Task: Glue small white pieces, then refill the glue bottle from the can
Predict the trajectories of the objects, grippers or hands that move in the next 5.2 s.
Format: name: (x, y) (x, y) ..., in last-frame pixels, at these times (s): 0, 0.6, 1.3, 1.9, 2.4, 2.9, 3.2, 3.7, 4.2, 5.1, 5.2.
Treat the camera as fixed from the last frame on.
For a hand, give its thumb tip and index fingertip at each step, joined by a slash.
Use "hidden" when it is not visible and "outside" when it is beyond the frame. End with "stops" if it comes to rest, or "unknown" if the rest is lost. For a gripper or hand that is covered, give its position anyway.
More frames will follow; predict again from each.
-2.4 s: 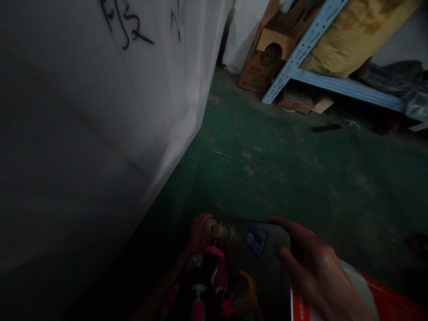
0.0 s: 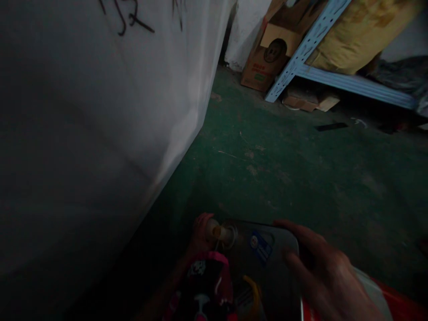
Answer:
red and silver metal glue can: (272, 276) (275, 280) (276, 285) stops
left hand: (215, 237)/(212, 216) (217, 237)/(211, 212) (215, 236)/(208, 209) (212, 240)/(203, 211) (209, 241)/(199, 210) (209, 242)/(199, 212) stops
right hand: (285, 244)/(275, 225) (290, 245)/(276, 222) (292, 243)/(277, 222) stops

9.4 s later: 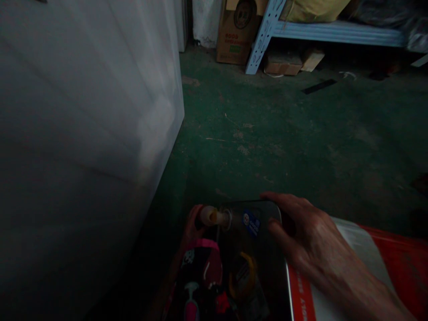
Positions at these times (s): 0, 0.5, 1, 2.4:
red and silver metal glue can: (262, 259) (262, 259) (258, 250) (261, 257)

